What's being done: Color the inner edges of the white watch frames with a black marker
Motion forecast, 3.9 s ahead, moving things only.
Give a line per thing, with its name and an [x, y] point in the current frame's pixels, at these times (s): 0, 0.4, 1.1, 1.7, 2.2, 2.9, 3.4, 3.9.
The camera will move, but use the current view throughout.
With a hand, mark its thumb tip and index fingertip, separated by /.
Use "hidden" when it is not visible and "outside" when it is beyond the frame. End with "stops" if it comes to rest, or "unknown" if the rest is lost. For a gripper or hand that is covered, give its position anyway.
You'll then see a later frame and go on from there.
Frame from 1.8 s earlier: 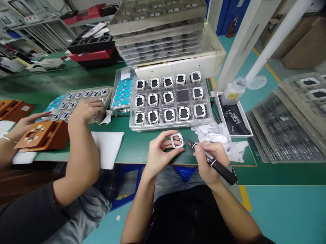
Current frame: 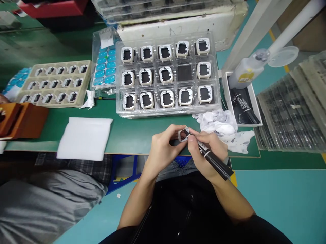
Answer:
black marker: [210, 157] [211, 157] [212, 157] [214, 158] [213, 158] [211, 158] [215, 162] [214, 162]
right hand: [190, 136]/[192, 142] [190, 137]/[192, 144] [191, 136]/[194, 145] [191, 140]/[196, 145] [190, 141]/[197, 144] [190, 141]/[195, 143] [195, 144]/[199, 147] [194, 145]/[198, 147]

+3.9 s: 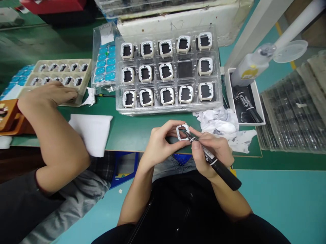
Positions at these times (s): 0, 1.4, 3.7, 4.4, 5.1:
black marker: [213, 161] [212, 166] [222, 157] [209, 150] [210, 150]
white watch frame: [182, 132] [182, 133] [185, 69] stops
white watch frame: [205, 66] [205, 66] [183, 126] [182, 131] [183, 131]
left hand: [193, 143]/[187, 126] [189, 142]/[188, 124] [190, 135]/[186, 120] stops
right hand: [193, 143]/[197, 145] [191, 147]/[195, 150] [195, 135]/[200, 140] [188, 135]/[191, 137] [189, 134]/[192, 138]

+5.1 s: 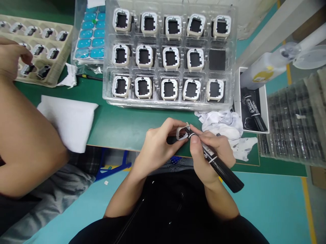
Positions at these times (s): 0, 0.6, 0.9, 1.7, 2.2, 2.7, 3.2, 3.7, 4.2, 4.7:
left hand: [187, 139]/[186, 128] [187, 138]/[186, 128] [188, 138]/[186, 128] [187, 139]/[186, 129] [188, 139]/[186, 129] [192, 143]/[183, 129] [191, 142]/[184, 129] [187, 142]/[185, 130] [193, 146]/[185, 130] [192, 145]/[185, 129]

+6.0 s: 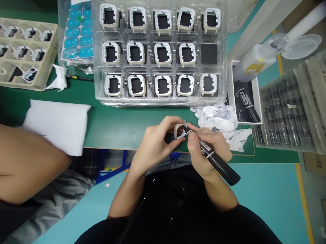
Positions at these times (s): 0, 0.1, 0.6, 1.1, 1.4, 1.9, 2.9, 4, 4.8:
black marker: [211, 155] [211, 156] [216, 159] [215, 162] [215, 165] [213, 167] hidden [226, 171] [223, 170]
white watch frame: [180, 131] [181, 131] [178, 130] [175, 131] [175, 130] [176, 129] [172, 130] [212, 53] [212, 53]
left hand: [184, 137]/[183, 125] [184, 137]/[184, 125] [193, 144]/[178, 123] [191, 148]/[175, 123] [190, 145]/[175, 124] [186, 140]/[177, 125] [185, 143]/[173, 120] [153, 1]/outside [117, 25]/outside
right hand: [188, 134]/[191, 139] [188, 134]/[191, 140] [192, 140]/[196, 144] [190, 144]/[194, 151] [188, 146]/[192, 153] [188, 146]/[193, 153] unknown

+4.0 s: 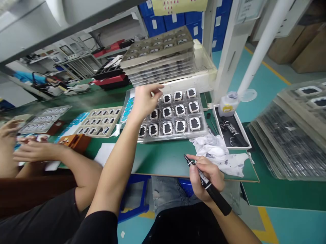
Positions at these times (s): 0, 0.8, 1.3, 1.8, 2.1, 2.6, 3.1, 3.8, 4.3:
black marker: [207, 185] [205, 183] [207, 182] [206, 180] [199, 172] [196, 172] [195, 171] [196, 172] [195, 174]
white watch frame: hidden [144, 102] [143, 117] [171, 152] [175, 155] stops
left hand: [160, 95]/[164, 89] [145, 104]/[141, 96] [150, 112]/[147, 110] [181, 161]/[174, 144] [181, 161]/[178, 150] stops
right hand: [191, 166]/[194, 168] [189, 163]/[191, 167] [192, 164]/[193, 167] [187, 162]/[190, 166] [180, 159]/[184, 161] [180, 158]/[182, 162] stops

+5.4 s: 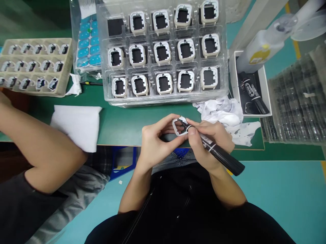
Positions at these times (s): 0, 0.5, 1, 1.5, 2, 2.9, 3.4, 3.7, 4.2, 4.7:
black marker: [212, 148] [223, 149] [218, 147] [216, 145] [216, 145] [214, 147] [213, 146] [213, 146] [210, 150] [211, 148]
white watch frame: [180, 126] [148, 104] [119, 23] hidden hidden [116, 24] stops
white watch frame: [138, 22] [138, 22] [138, 22] [138, 22] [141, 11] [181, 124] stops
left hand: [191, 136]/[182, 119] [160, 116]/[144, 88] [119, 28]/[116, 5] [146, 30]/[143, 11] [147, 20]/outside [186, 130]/[183, 118] [189, 130]/[183, 118] [186, 131]/[183, 118] stops
right hand: [189, 128]/[192, 135] [198, 129]/[206, 131] [197, 124]/[203, 131] [190, 125]/[202, 130] [196, 123]/[202, 127] [188, 128]/[193, 133] [188, 126]/[191, 131] [188, 128]/[189, 132] stops

